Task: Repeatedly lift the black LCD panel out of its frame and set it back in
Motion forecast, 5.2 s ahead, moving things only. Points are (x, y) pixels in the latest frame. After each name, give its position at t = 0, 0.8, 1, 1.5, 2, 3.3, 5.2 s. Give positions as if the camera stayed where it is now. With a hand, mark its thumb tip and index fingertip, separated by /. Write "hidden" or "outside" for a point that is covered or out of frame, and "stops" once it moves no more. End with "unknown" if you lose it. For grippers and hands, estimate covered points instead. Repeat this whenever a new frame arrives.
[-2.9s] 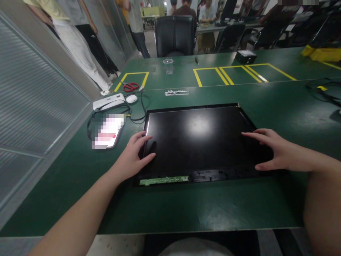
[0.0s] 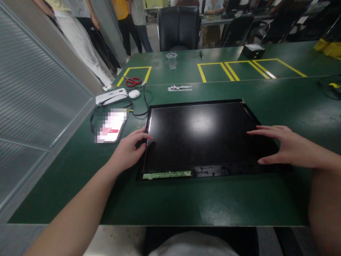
black LCD panel: (205, 134) (205, 134) (205, 134) (204, 135) (207, 135) (204, 135) (213, 129)
left hand: (146, 144)/(152, 139) (147, 139)/(146, 131) (148, 142)/(147, 133) (144, 138)/(149, 131) (146, 135)/(145, 124) (153, 137)/(150, 129) (126, 140)/(133, 119)
right hand: (258, 158)/(247, 134) (260, 133)/(259, 127) (260, 132)/(262, 129) (260, 131)/(261, 130) (266, 129)/(266, 130) (261, 130)/(260, 130) (304, 129)/(286, 119)

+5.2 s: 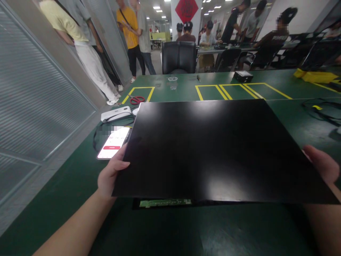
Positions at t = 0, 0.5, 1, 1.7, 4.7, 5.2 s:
black LCD panel: (212, 148) (253, 137) (294, 126) (293, 128) (212, 148) (191, 148)
left hand: (130, 160)/(137, 138) (148, 154)/(150, 144) (154, 165)/(157, 151) (154, 166)/(157, 154) (135, 150)/(142, 142) (123, 149)/(130, 135)

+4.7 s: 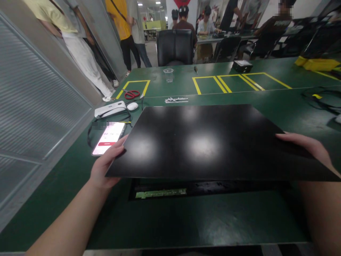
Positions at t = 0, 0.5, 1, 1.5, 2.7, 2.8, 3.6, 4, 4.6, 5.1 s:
black LCD panel: (208, 141) (186, 141) (191, 142) (191, 143) (194, 147) (194, 147) (197, 147) stops
left hand: (127, 145)/(135, 136) (115, 144)/(122, 130) (130, 150)/(135, 134) (132, 150)/(137, 137) (137, 157)/(137, 145) (138, 158)/(138, 146) (145, 158)/(141, 148) (146, 159)/(143, 147) (148, 160)/(145, 146) (149, 159)/(147, 146)
right hand: (275, 138)/(270, 136) (259, 137)/(255, 129) (259, 135)/(258, 129) (258, 135)/(256, 131) (259, 134)/(258, 132) (260, 134)/(258, 132) (258, 137)/(256, 136) (258, 138)/(256, 138) (257, 139)/(256, 139) (256, 140)/(256, 140)

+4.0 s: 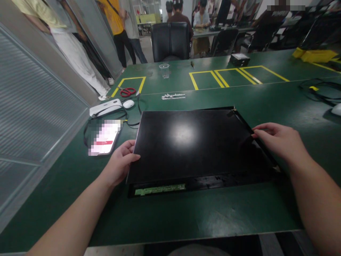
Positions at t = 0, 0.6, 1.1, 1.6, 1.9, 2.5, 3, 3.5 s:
left hand: (143, 157)/(140, 145) (145, 158)/(143, 144) (146, 157)/(144, 144) (146, 157)/(145, 144) (147, 158)/(145, 139) (146, 151)/(143, 134) (147, 154)/(144, 139) (148, 153)/(145, 140)

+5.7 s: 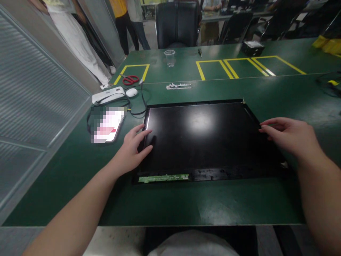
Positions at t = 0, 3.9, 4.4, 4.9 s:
left hand: (151, 145)/(152, 132) (144, 146)/(141, 136) (143, 137)/(148, 131) (141, 138)/(142, 127)

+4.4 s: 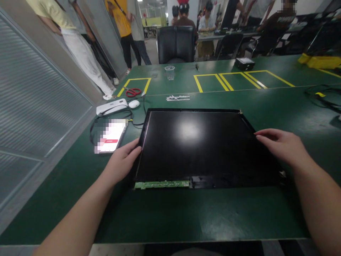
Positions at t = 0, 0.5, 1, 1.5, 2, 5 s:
black LCD panel: (201, 143) (203, 142) (202, 142) (202, 142) (202, 142) (290, 113)
left hand: (145, 147)/(149, 141) (143, 147)/(144, 137) (151, 148)/(146, 138) (153, 152)/(148, 137) (146, 146)/(147, 139) (150, 146)/(150, 147)
right hand: (256, 137)/(256, 137) (254, 138)/(255, 137) (254, 139)/(254, 138) (254, 138)/(254, 138) (254, 139)/(254, 138) (309, 126)/(309, 126)

